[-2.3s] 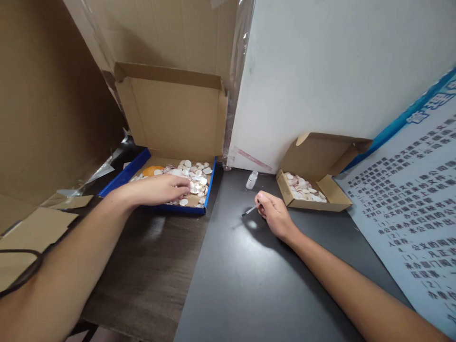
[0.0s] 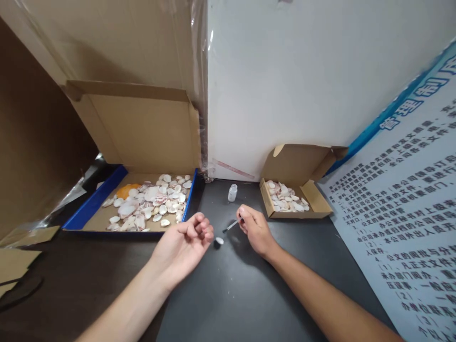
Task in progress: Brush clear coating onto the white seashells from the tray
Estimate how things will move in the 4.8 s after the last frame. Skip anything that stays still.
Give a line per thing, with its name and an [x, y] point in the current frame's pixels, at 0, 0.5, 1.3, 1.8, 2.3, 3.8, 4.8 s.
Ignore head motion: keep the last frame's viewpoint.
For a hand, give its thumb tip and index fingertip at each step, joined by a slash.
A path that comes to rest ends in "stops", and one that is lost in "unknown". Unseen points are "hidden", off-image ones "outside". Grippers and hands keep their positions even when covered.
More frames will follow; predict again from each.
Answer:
clear coating brush with black cap: [234, 224] [249, 209] [243, 205] [242, 206] [238, 206] [237, 179] [246, 209]
small white seashell: [219, 241] [246, 233] [231, 217] [229, 216] [217, 214] [218, 222] [219, 231]
left hand: [196, 237]/[194, 223] [241, 244]/[241, 232] [237, 218]/[230, 218] [234, 210]/[229, 214] [224, 210]/[219, 215] [220, 229]/[222, 226] [222, 236]/[224, 245]
right hand: [240, 207]/[241, 224] [255, 196]/[250, 211] [252, 190]/[246, 206] [252, 191]/[247, 206] [248, 195]/[246, 208] [232, 172]/[239, 182] unknown

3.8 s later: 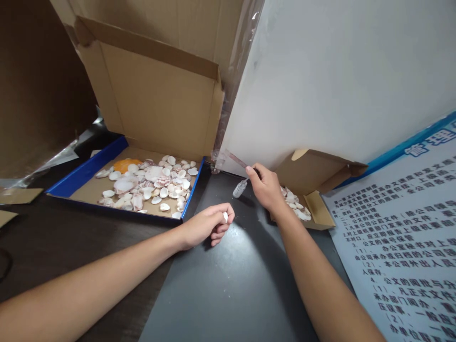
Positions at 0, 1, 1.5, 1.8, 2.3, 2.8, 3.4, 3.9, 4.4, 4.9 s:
clear coating brush with black cap: [251, 176] [258, 209] [263, 231] [265, 235] [255, 236] [253, 239] [257, 240] [251, 244] stops
small white seashell: [225, 217] [225, 227] [225, 232] [230, 239] [228, 230] [229, 236] [230, 240] [230, 239] [229, 237] [230, 235]
left hand: [226, 225]/[229, 221] [226, 232]/[228, 242] [231, 238]/[234, 231] [241, 239]/[235, 239] [236, 230]/[229, 230] [239, 242]/[227, 236] [240, 247]/[230, 239] [242, 245]/[229, 238] [241, 245]/[230, 237] [234, 241]/[230, 235]

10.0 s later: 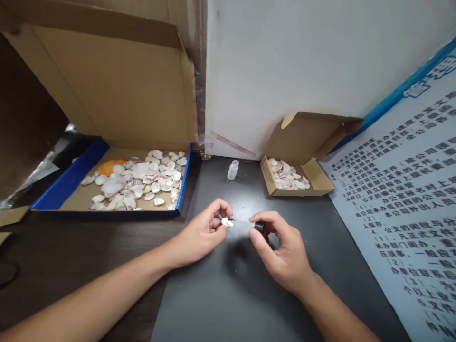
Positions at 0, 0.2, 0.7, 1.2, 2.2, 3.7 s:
clear coating brush with black cap: [247, 223] [248, 222] [243, 229] [240, 229] [248, 226] [253, 217]
small white seashell: [227, 222] [226, 220] [222, 218] [221, 220] [222, 217] [225, 212]
left hand: [229, 228]/[229, 219] [229, 224]/[227, 216] [227, 223]/[224, 213] [228, 224]/[225, 214] [231, 221]/[225, 212] [230, 216]/[224, 207]
right hand: [250, 232]/[248, 225] [250, 231]/[249, 227] [246, 238]/[245, 232] [245, 240]/[242, 233] [251, 236]/[249, 228] [261, 221]/[256, 214]

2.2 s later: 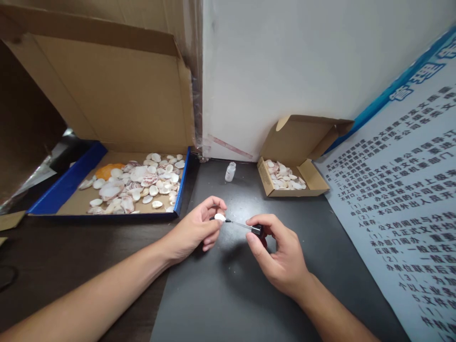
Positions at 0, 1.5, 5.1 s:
clear coating brush with black cap: [245, 226] [250, 217] [252, 219]
right hand: [249, 235]/[246, 228] [258, 221]/[253, 215] [261, 221]/[256, 218]

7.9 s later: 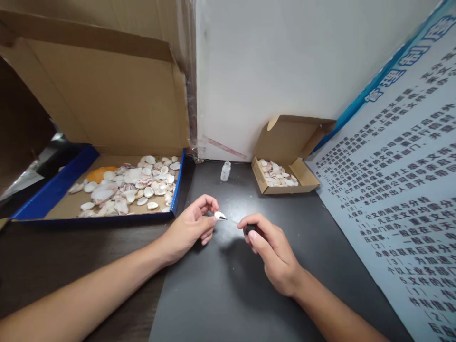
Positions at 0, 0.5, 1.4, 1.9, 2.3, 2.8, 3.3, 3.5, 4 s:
left hand: [223, 218]/[215, 212] [221, 219]/[213, 214] [219, 221]/[213, 215] [222, 225]/[215, 216] [222, 226]/[215, 217] [223, 223]/[215, 216] [224, 225]/[217, 221] stops

